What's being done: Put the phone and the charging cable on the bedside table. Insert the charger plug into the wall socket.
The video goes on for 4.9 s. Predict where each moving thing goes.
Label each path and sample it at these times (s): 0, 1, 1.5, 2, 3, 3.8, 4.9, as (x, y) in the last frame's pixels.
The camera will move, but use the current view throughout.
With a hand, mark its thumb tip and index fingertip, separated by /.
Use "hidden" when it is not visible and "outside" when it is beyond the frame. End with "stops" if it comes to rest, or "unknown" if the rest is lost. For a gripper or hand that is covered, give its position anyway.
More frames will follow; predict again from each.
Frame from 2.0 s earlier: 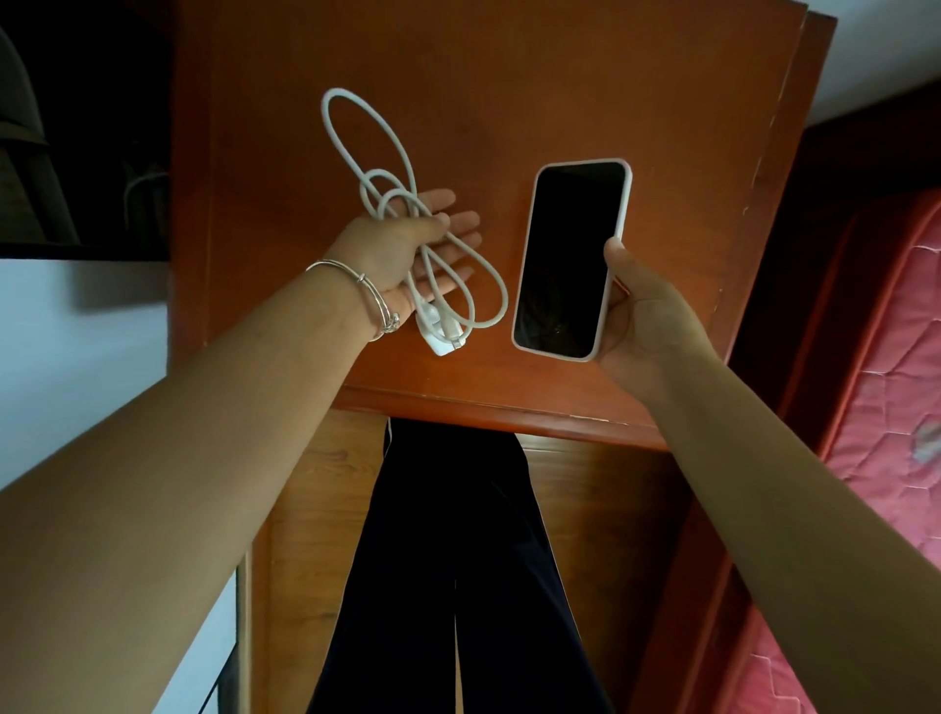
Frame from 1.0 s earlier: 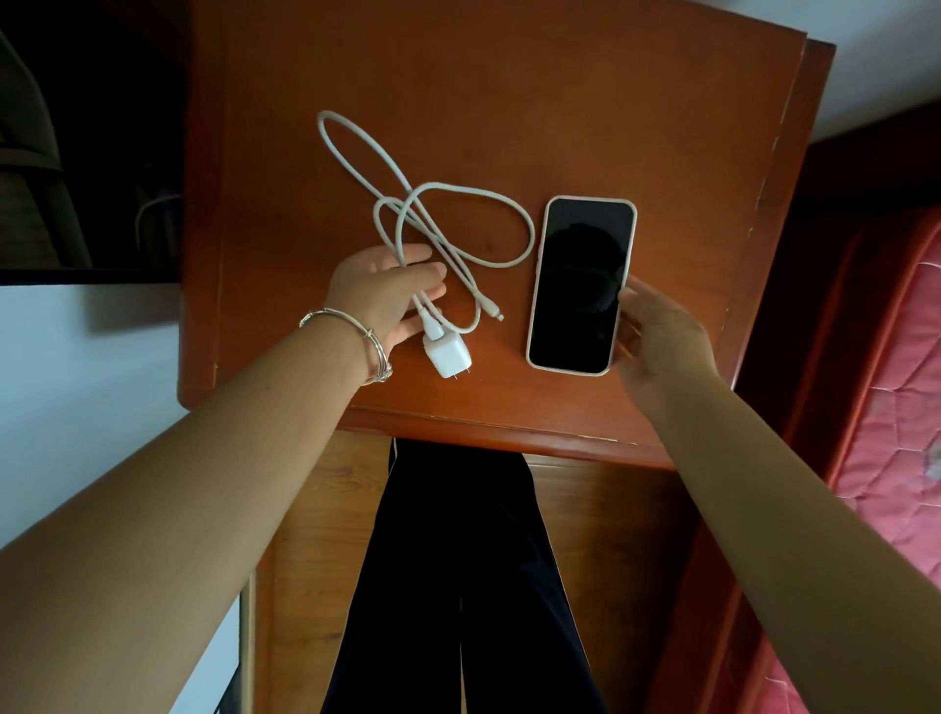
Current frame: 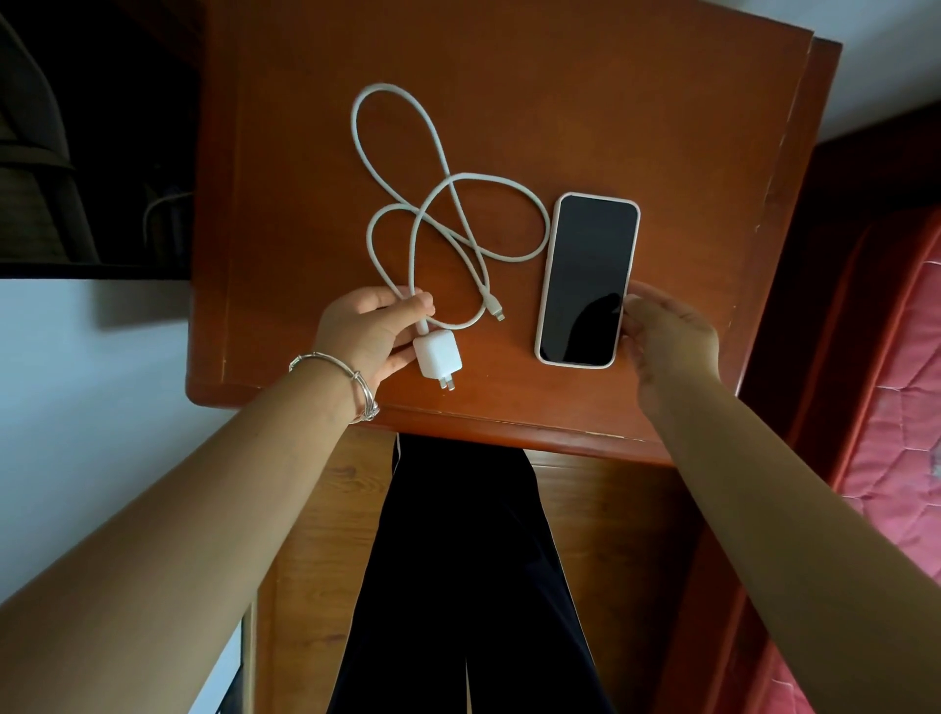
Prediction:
white charging cable with plug: (441, 236) (441, 228) (439, 240) (442, 259) hidden hidden hidden
left hand: (430, 299)/(425, 293) (466, 290)/(467, 285) (432, 285)/(424, 279) (437, 294)/(432, 290) unknown
right hand: (625, 309)/(627, 285) (519, 315)/(509, 322) (570, 285)/(571, 280) (664, 232)/(612, 233) unknown

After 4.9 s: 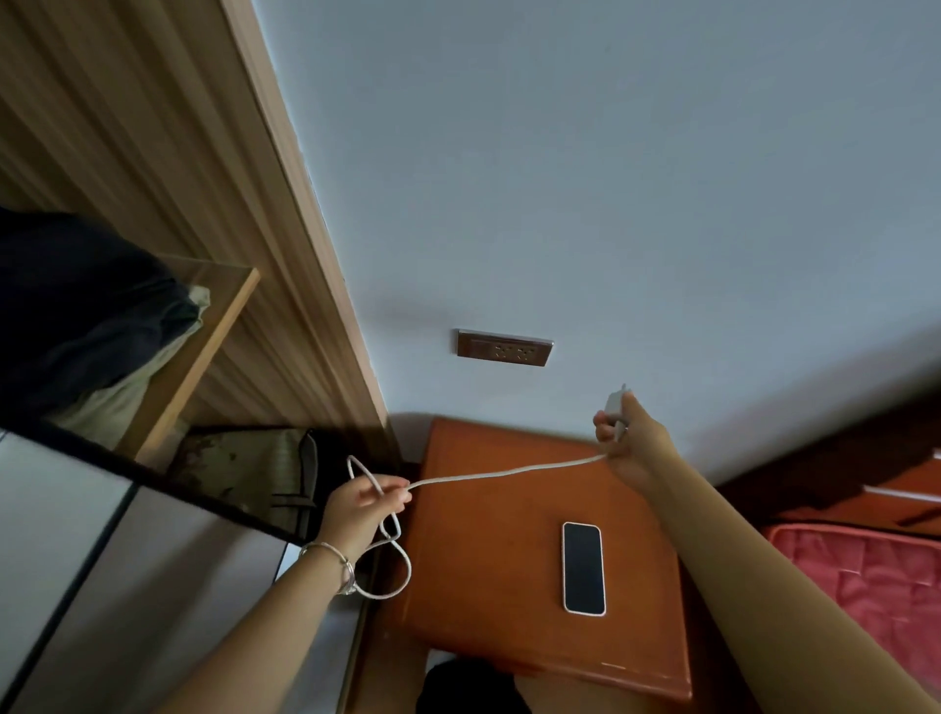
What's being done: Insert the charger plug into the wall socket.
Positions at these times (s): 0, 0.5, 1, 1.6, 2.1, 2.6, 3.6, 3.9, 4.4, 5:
white charging cable with plug: (419, 483) (433, 460) (426, 459) (436, 450) (435, 448) (432, 449) (435, 445) (440, 445) (447, 438) (446, 437)
left hand: (406, 494)/(407, 485) (407, 479)/(413, 470) (411, 475)/(414, 468) (426, 464)/(426, 458) (426, 459)/(426, 453) (420, 461)/(422, 454) (420, 465)/(423, 459) (429, 461)/(430, 455) (438, 456)/(440, 451) (436, 451)/(437, 448)
right hand: (619, 391)/(606, 405) (562, 388)/(541, 406) (527, 378)/(515, 389) (522, 370)/(515, 378) (512, 369)/(513, 380) (510, 366)/(514, 377) (517, 364)/(510, 368) (518, 362)/(509, 376) stops

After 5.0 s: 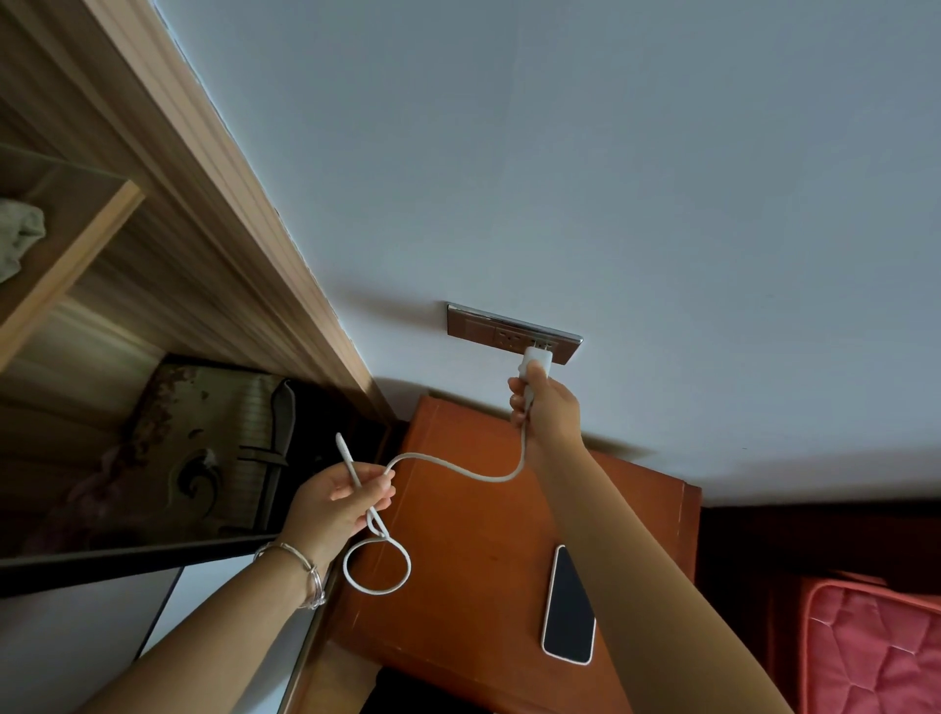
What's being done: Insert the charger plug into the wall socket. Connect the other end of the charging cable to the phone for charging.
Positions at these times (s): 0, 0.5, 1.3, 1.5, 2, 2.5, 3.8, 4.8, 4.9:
white charging cable with plug: (407, 456) (413, 433) (442, 482) (466, 521) (458, 580) outside (528, 677) (460, 583) (454, 577)
left hand: (389, 477)/(391, 473) (392, 466)/(394, 462) (371, 504)/(383, 494) (353, 519)/(365, 511) (361, 585)/(390, 583) outside outside (541, 690)/(549, 689) (543, 677)/(550, 676)
right hand: (529, 368)/(515, 378) (531, 357)/(523, 369) (521, 421)/(503, 413) (529, 466)/(507, 458) (537, 563)/(525, 548) (508, 693)/(475, 660) (675, 644)/(653, 628) (641, 638)/(628, 639) (640, 635)/(626, 636)

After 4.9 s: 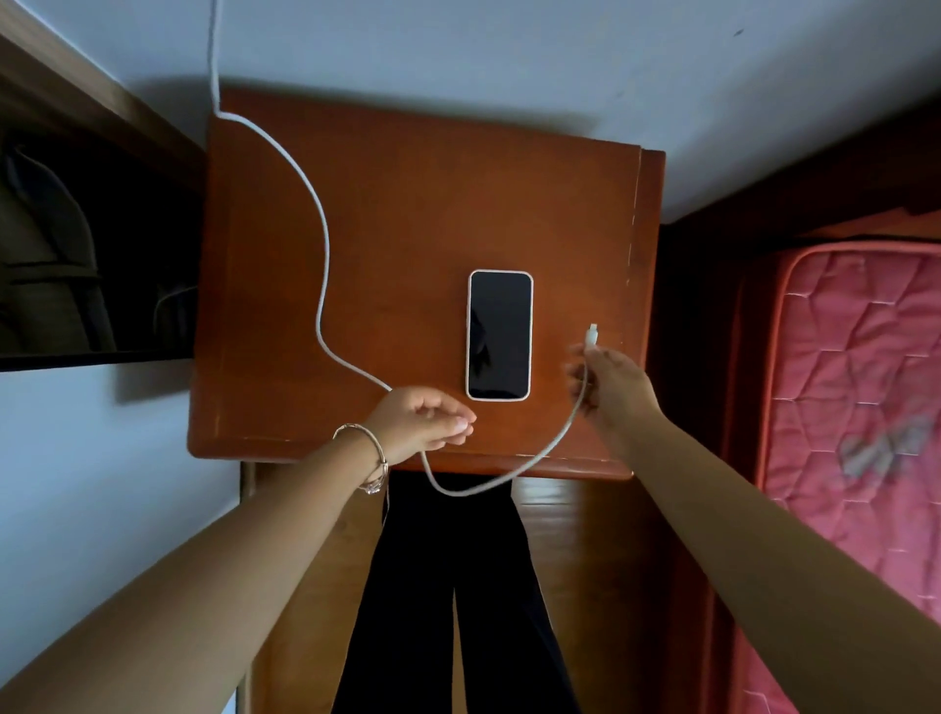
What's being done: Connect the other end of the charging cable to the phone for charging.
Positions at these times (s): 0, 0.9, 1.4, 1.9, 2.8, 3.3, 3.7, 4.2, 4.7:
smartphone in a white case: (500, 336) (500, 336) (490, 339) (467, 324) (455, 264) (467, 271) (485, 279) (500, 288) (499, 311)
left hand: (464, 423)/(473, 420) (468, 342)/(464, 326) (461, 344)/(467, 330) (443, 335)/(437, 312) (434, 286)/(431, 261) (441, 292)/(437, 263) (456, 298)/(455, 270) (468, 301)/(471, 270) (462, 322)/(473, 292)
right hand: (586, 350)/(567, 354) (557, 334)/(540, 335) (551, 336)/(533, 338) (548, 314)/(529, 324) (500, 358)/(477, 366) (498, 362)/(479, 374) (501, 374)/(482, 386) (554, 315)/(536, 299) (535, 322)/(532, 305)

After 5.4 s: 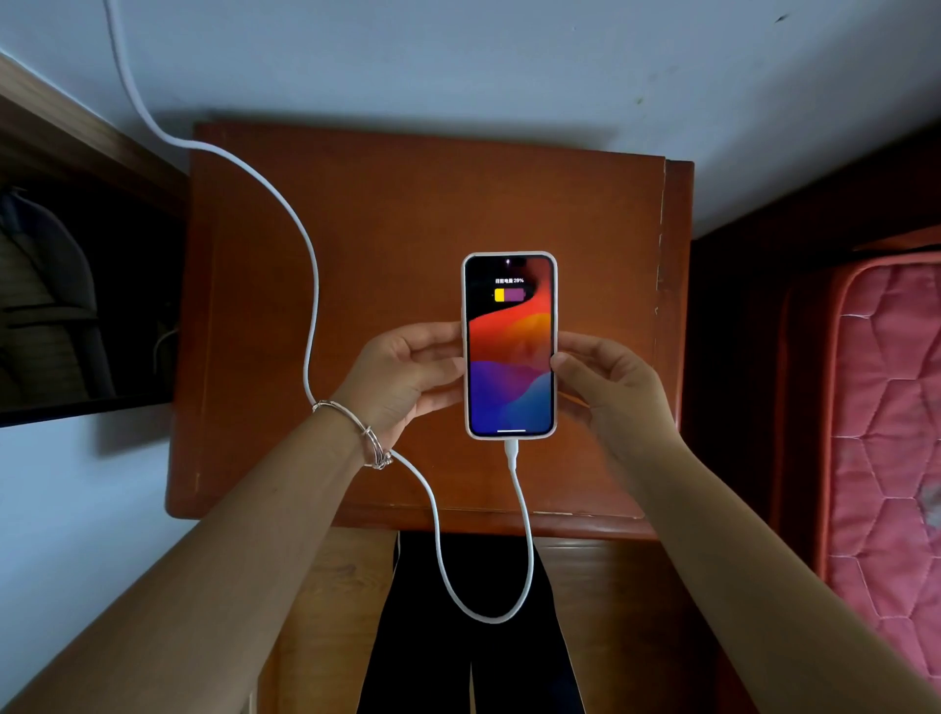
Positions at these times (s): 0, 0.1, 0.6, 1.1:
smartphone in a white case: (510, 346) (510, 343) (512, 316) (511, 322)
left hand: (466, 361)/(479, 329) (468, 353)/(477, 326) (468, 323)/(478, 296) (469, 323)/(474, 305)
right hand: (562, 350)/(552, 339) (560, 346)/(551, 336) (554, 326)/(550, 311) (551, 324)/(552, 314)

